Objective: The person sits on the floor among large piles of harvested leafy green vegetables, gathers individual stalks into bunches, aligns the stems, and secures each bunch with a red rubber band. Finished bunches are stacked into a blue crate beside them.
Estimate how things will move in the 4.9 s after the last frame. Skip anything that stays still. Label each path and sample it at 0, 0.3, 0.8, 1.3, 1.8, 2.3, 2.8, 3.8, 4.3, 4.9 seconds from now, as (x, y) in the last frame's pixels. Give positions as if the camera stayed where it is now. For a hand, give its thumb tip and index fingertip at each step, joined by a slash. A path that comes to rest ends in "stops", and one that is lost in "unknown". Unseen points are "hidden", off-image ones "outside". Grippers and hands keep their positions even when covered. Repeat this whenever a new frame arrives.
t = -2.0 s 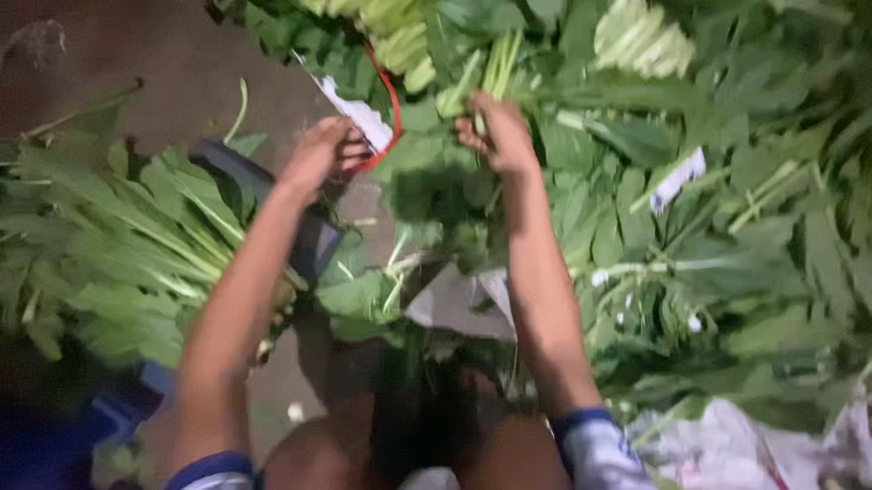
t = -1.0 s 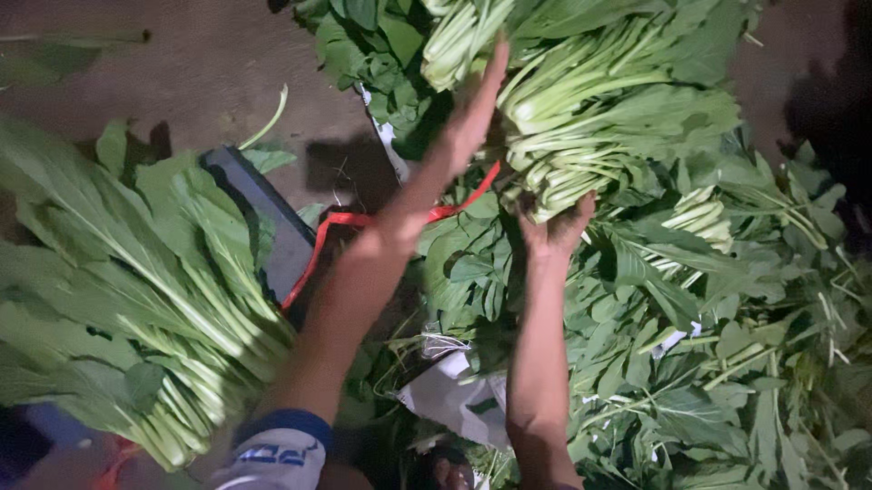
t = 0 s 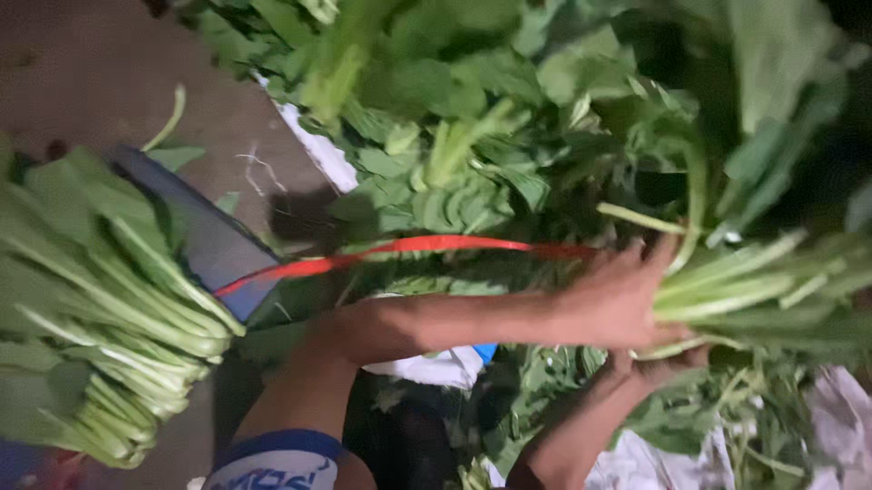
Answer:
red plastic tie string: (409, 245) (424, 322) (416, 314) stops
large armful of leafy greens: (777, 265) (708, 404) (609, 405) stops
thick bunch of leafy greens: hidden hidden (599, 313) (494, 261) (494, 264) (484, 276) (428, 243) (360, 209) (388, 224) (414, 258)
left hand: (685, 335)/(671, 217) (595, 456)/(620, 404) (552, 348)/(531, 365) (445, 359)/(466, 344) (466, 358)/(478, 357) (477, 382)/(484, 366) (400, 329)/(444, 290) (339, 324)/(369, 297) (368, 328)/(392, 297) (440, 396)/(447, 370)
right hand: (707, 332)/(717, 289) (635, 438)/(633, 406) (577, 441)/(592, 440) (469, 373)/(479, 367) (498, 380)/(491, 367) (548, 480)/(552, 465) (513, 338)/(513, 320) (548, 354)/(557, 303) (559, 338)/(553, 320) (556, 422)/(601, 390)

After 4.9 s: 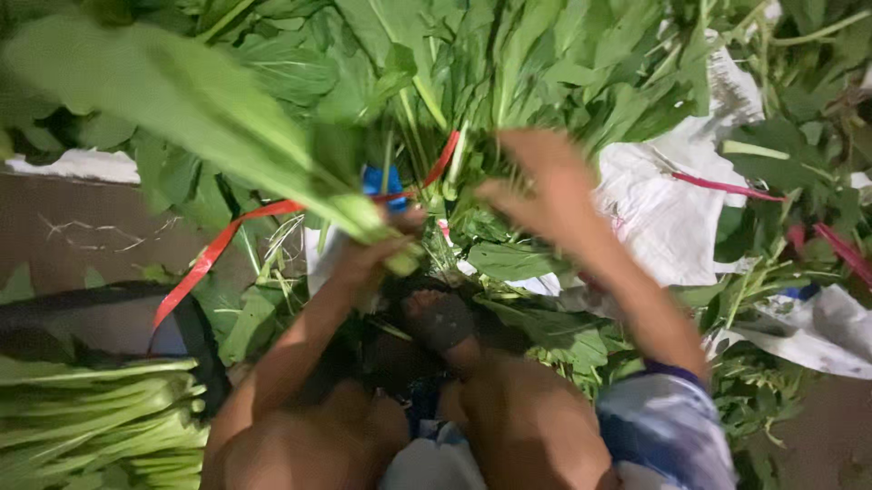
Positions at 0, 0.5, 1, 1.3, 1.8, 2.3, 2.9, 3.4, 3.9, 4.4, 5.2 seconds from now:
red plastic tie string: (279, 208) (245, 188) (214, 120) (139, 194) stops
thick bunch of leafy greens: (238, 143) (136, 168) (65, 222) (110, 203) (208, 141) (208, 155) (251, 181) (276, 198) (258, 186) (249, 186) (263, 187)
leafy green stalk: hidden hidden (543, 111) (580, 116) (581, 137) (751, 148) (801, 173) hidden hidden hidden hidden
left hand: (394, 238)/(391, 208) (270, 220)/(249, 184) (141, 274)/(142, 239) (221, 289)/(225, 246) (272, 237)/(323, 216) (340, 254)/(344, 227) (348, 287)/(356, 263) (378, 284)/(395, 257) (335, 276)/(344, 265) (346, 277)/(362, 252) (308, 277)/(336, 233)
right hand: (494, 175)/(526, 96) (702, 169)/(704, 154) (458, 190)/(494, 170) (524, 201)/(564, 174) (573, 213)/(560, 205) (632, 210)/(630, 196) (774, 218)/(742, 181) (504, 218)/(514, 223) (698, 242)/(722, 223) (500, 269)/(491, 253) (525, 331)/(510, 313)

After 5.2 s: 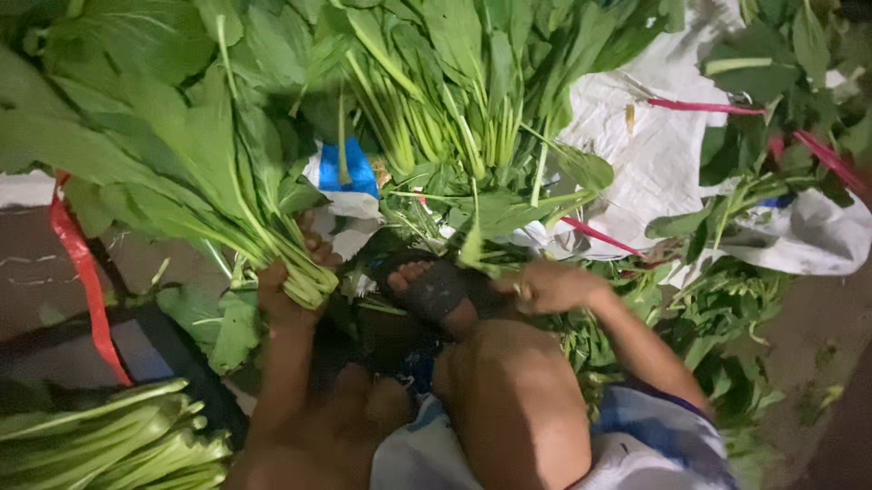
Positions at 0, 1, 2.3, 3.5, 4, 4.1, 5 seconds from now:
thick bunch of leafy greens: (204, 177) (221, 169) (188, 127) (230, 165) (226, 182) (228, 176) (236, 183)
leafy green stalk: hidden (679, 31) outside hidden hidden hidden hidden
leafy green stalk: hidden hidden hidden (490, 43) (495, 40) (497, 35) (551, 31)
left hand: (279, 266)/(300, 213) (314, 262)/(337, 214) (306, 210)/(316, 164) (330, 241)/(347, 200) (323, 261)/(337, 218) (323, 259)/(338, 217) (313, 272)/(329, 226)
right hand: (512, 279)/(495, 263) (551, 131)/(565, 126) (531, 59)/(523, 53) (472, 147)/(481, 140) (482, 121)/(502, 105) (479, 122)/(496, 108) (532, 131)/(536, 106)

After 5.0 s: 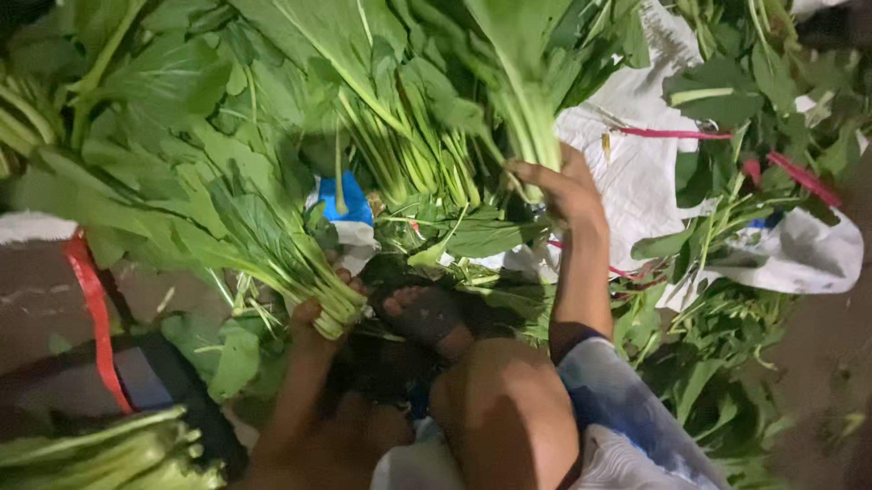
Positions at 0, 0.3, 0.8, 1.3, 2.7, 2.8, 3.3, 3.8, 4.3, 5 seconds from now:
thick bunch of leafy greens: (238, 225) (220, 235) (274, 189) (286, 195) (266, 217) (292, 289) (320, 331) (152, 193) (131, 144) outside
leafy green stalk: (525, 82) (579, 81) hidden hidden hidden hidden hidden hidden hidden hidden
left hand: (309, 308)/(326, 262) (302, 320)/(318, 271) (361, 267)/(382, 240) (334, 284)/(362, 243) (331, 326)/(332, 308) (322, 328)/(322, 311) (299, 299)/(301, 281) (294, 238)/(278, 221) (278, 259)/(225, 240) (128, 377)/(107, 362)
right hand: (516, 170)/(520, 146) (567, 192)/(548, 156) (381, 231)/(380, 210) (370, 225)/(353, 219) (402, 281)/(391, 264) (427, 267)/(417, 247) (397, 194)/(394, 157) (298, 270)/(289, 243) (293, 217)/(285, 190) (90, 266)/(74, 222)

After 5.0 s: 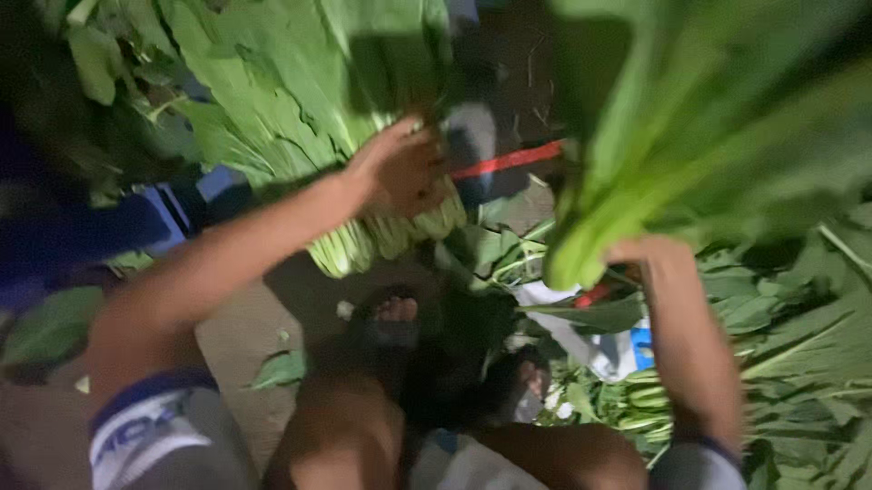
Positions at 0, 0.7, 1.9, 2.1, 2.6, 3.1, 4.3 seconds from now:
thick bunch of leafy greens: (661, 136) (405, 97) (422, 140) (437, 185) stops
leafy green stalk: hidden hidden hidden hidden (664, 442) outside outside
left hand: (444, 195)/(446, 164) (485, 190)/(503, 158) (446, 154)/(456, 135) (452, 128)/(447, 114) (437, 113)/(429, 98) (553, 337)/(559, 315) (497, 456)/(512, 431)
right hand: (588, 212)/(594, 163) (458, 222)/(492, 187) (535, 278)/(550, 235) (583, 337)/(562, 307) (602, 441)/(604, 446) outside outside

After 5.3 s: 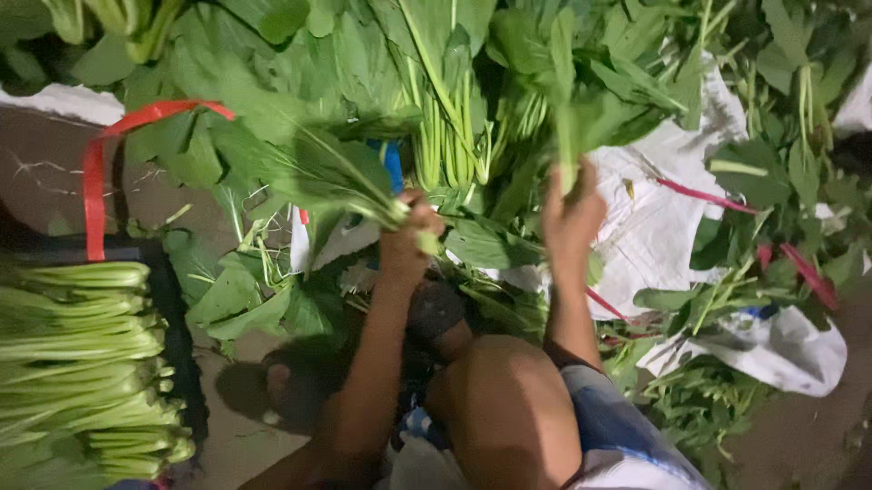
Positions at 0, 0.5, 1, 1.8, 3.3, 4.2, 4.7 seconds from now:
small bunch of leafy greens: (320, 170) (330, 145) (335, 148) (314, 147) (327, 146) (311, 136) (316, 158)
leafy green stalk: hidden hidden hidden (769, 109) (668, 82) hidden hidden
long-stemmed green leaf: hidden hidden hidden (412, 60) (412, 60) (412, 60) (452, 24)
left hand: (432, 206)/(430, 191) (428, 208)/(435, 210) (404, 197)/(408, 190) (421, 207)/(415, 189) (396, 211)/(405, 196) (370, 198)/(382, 168) (356, 214)/(378, 185)
right hand: (542, 175)/(552, 160) (521, 167)/(575, 125) (815, 233)/(862, 223) (661, 190)/(685, 176) (666, 152)/(658, 140) (849, 141)/(853, 125) (519, 107)/(521, 93)

